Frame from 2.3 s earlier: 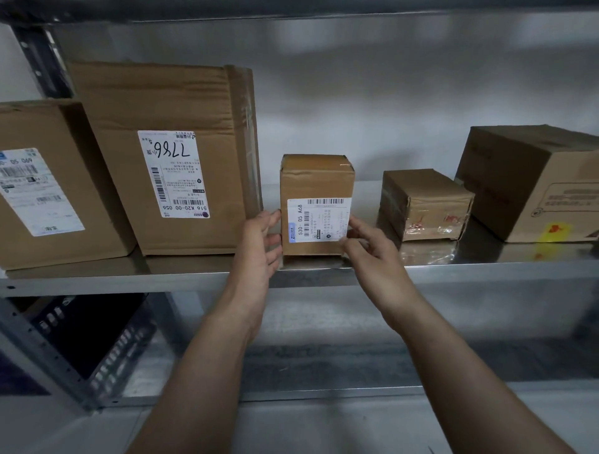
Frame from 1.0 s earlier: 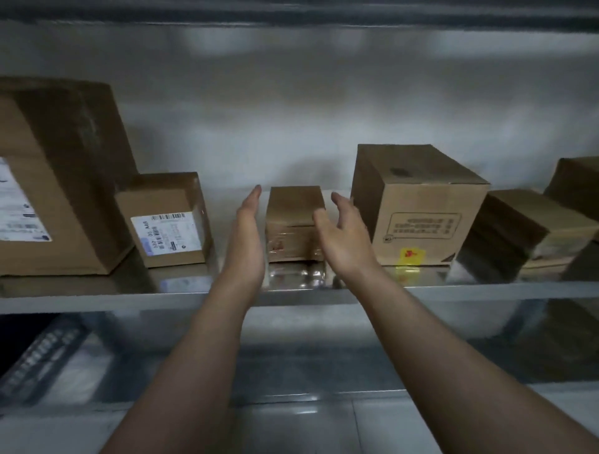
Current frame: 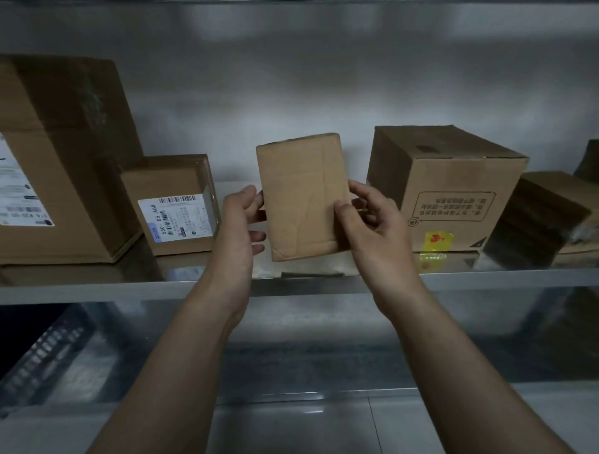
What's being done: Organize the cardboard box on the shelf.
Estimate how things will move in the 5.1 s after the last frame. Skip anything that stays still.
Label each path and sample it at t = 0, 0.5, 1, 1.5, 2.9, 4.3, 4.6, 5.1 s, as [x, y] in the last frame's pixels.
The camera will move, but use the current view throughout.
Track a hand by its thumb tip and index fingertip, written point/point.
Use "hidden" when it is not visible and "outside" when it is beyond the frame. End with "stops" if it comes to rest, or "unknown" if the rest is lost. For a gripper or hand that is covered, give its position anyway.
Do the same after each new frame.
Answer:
small cardboard box with red print and yellow-cornered label: [304, 197] [302, 198] [308, 190] [311, 188] [295, 203] [266, 196] stops
left hand: [247, 186]/[275, 189] [232, 181]/[266, 189] [227, 185]/[273, 193] [232, 185]/[273, 188] [218, 185]/[261, 191] [338, 155]/[364, 127] [441, 98]/[429, 93] [404, 150]/[416, 169]
right hand: [342, 198]/[343, 177] [342, 196]/[336, 178] [361, 192]/[343, 184] [371, 194]/[344, 179] [348, 198]/[325, 196] [485, 115]/[450, 95] [548, 118]/[522, 104] [549, 145]/[501, 167]

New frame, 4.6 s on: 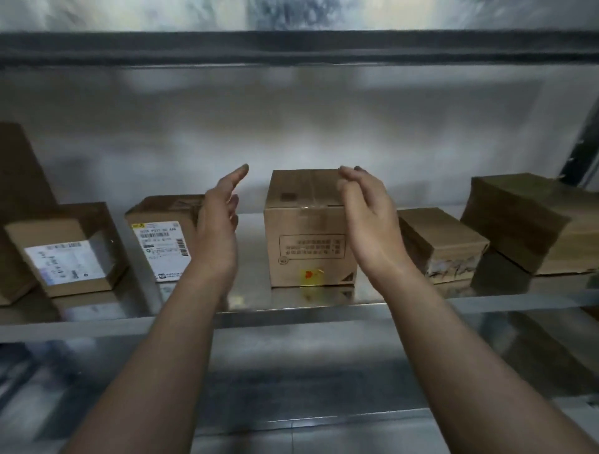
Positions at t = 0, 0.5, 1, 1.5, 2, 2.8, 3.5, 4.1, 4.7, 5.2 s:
cardboard box with red-and-yellow tape: [309, 228] [301, 239] [306, 216] [300, 225] [304, 210] [291, 200] [288, 224] [296, 217] [295, 228] [290, 224]
left hand: [229, 172]/[249, 159] [222, 208]/[263, 218] [200, 213]/[243, 220] [208, 214]/[246, 211] [206, 216]/[240, 221] [192, 217]/[226, 241] [189, 219]/[237, 224] [195, 219]/[236, 246] [216, 227]/[253, 234] [215, 244]/[248, 243]
right hand: [344, 179]/[340, 164] [366, 197]/[337, 214] [363, 245]/[336, 217] [358, 256]/[337, 228] [369, 227]/[344, 208] [356, 224]/[339, 225] [354, 238]/[333, 229] [358, 218]/[327, 217] [347, 220]/[321, 227] [339, 224]/[315, 226]

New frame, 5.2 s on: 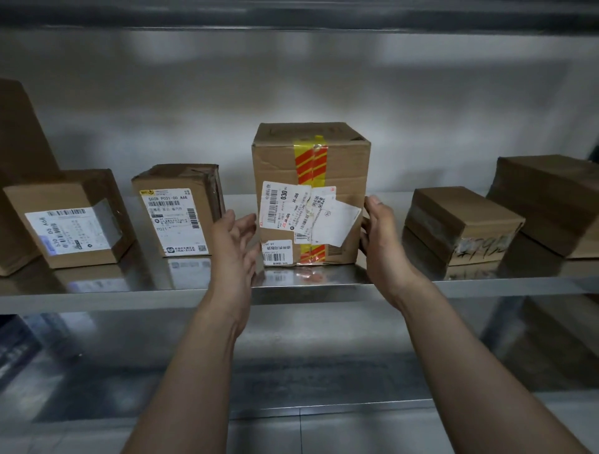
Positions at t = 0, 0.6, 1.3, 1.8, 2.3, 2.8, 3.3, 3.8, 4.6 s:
cardboard box with red-and-yellow tape: [311, 195] [283, 195] stops
small cardboard box with black-scribbled label: [464, 226] [464, 226] [493, 220] [489, 207] [478, 207] [476, 213] [468, 204] [457, 199] [453, 212]
left hand: [231, 210]/[265, 213] [302, 178]/[341, 174] [462, 203]/[460, 211] [443, 193]/[461, 200] [426, 197]/[446, 207] [434, 197]/[447, 209] [436, 197]/[450, 194] [427, 201]/[457, 213] [420, 194]/[450, 209]
right hand: [367, 193]/[337, 197] [460, 161]/[427, 142] [523, 204]/[509, 226] [525, 205]/[510, 213] [526, 205]/[504, 196] [532, 203]/[516, 188] [539, 200]/[513, 191] [531, 204]/[506, 201] [535, 195]/[502, 210]

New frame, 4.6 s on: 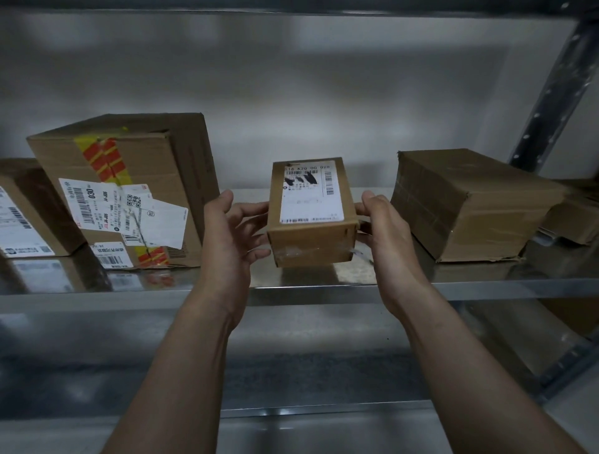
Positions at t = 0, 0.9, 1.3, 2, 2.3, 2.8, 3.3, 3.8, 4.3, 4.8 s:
small cardboard box with black-scribbled label: [311, 212] [306, 208] [299, 203] [284, 204] stops
cardboard box with handwritten note and 7786 label: [475, 206] [475, 206] [475, 206] [475, 206] [475, 206] [485, 189] [490, 180] [474, 179] [476, 169] [482, 159]
left hand: [225, 193]/[274, 209] [237, 194]/[277, 200] [246, 206]/[276, 201] [346, 169]/[378, 151] [453, 134]/[467, 124] [476, 144]/[458, 162] [451, 164]/[466, 169] [420, 170]/[448, 177] [413, 163]/[447, 186] [435, 174]/[460, 174]
right hand: [369, 194]/[345, 210] [361, 205]/[342, 193] [345, 208]/[323, 204] [420, 162]/[408, 137] [561, 146]/[536, 130] [554, 187]/[532, 197] [584, 175]/[533, 183] [580, 177]/[543, 175] [555, 185]/[527, 181] [546, 185]/[535, 176]

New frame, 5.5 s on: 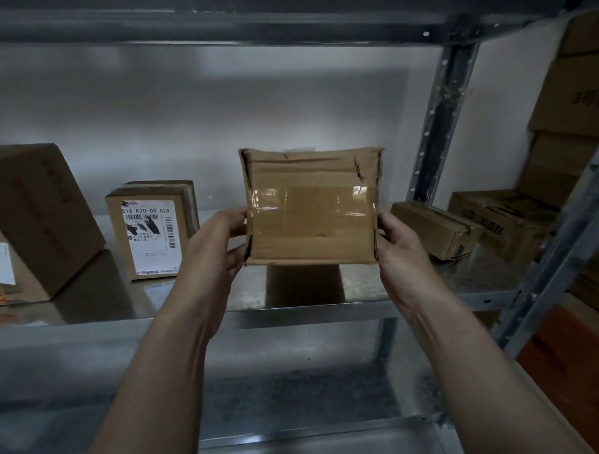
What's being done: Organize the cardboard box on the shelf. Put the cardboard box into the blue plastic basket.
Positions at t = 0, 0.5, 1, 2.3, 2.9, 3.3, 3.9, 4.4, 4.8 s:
left hand: [242, 217]/[267, 214] [229, 196]/[260, 215] [238, 208]/[264, 199] unknown
right hand: [359, 229]/[349, 206] [380, 195]/[350, 196] [371, 211]/[356, 190] unknown

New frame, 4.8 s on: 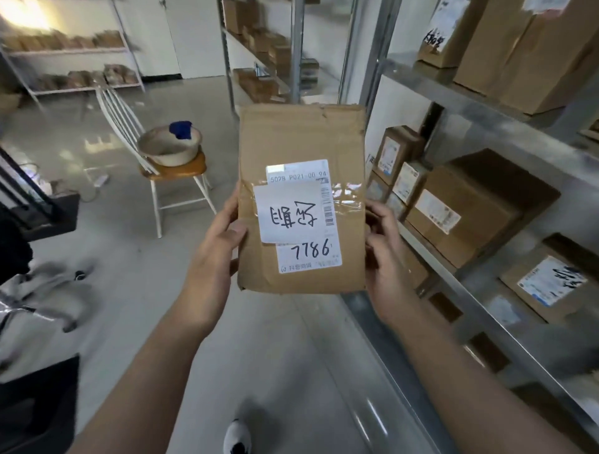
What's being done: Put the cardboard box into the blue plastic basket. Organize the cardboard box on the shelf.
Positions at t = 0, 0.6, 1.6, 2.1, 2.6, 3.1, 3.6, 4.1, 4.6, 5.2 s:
cardboard box with handwritten note and 7786 label: [301, 198] [259, 150] [290, 129] [329, 151] [344, 195] [340, 216] [337, 222] stops
left hand: [240, 219]/[247, 176] [215, 144]/[225, 131] [267, 115]/[275, 110] [314, 131]/[320, 132] [333, 182]/[335, 180] [338, 201]/[336, 208] [340, 205]/[336, 209] [338, 204]/[339, 204] [338, 170]/[345, 172] [312, 98]/[324, 90]
right hand: [362, 227]/[356, 199] [288, 163]/[286, 148] [298, 130]/[300, 132] [338, 156]/[332, 154] [345, 196]/[345, 198] [342, 218]/[340, 218] [340, 221]/[337, 225] [343, 214]/[350, 220] [349, 186]/[356, 187] [324, 109]/[337, 103]

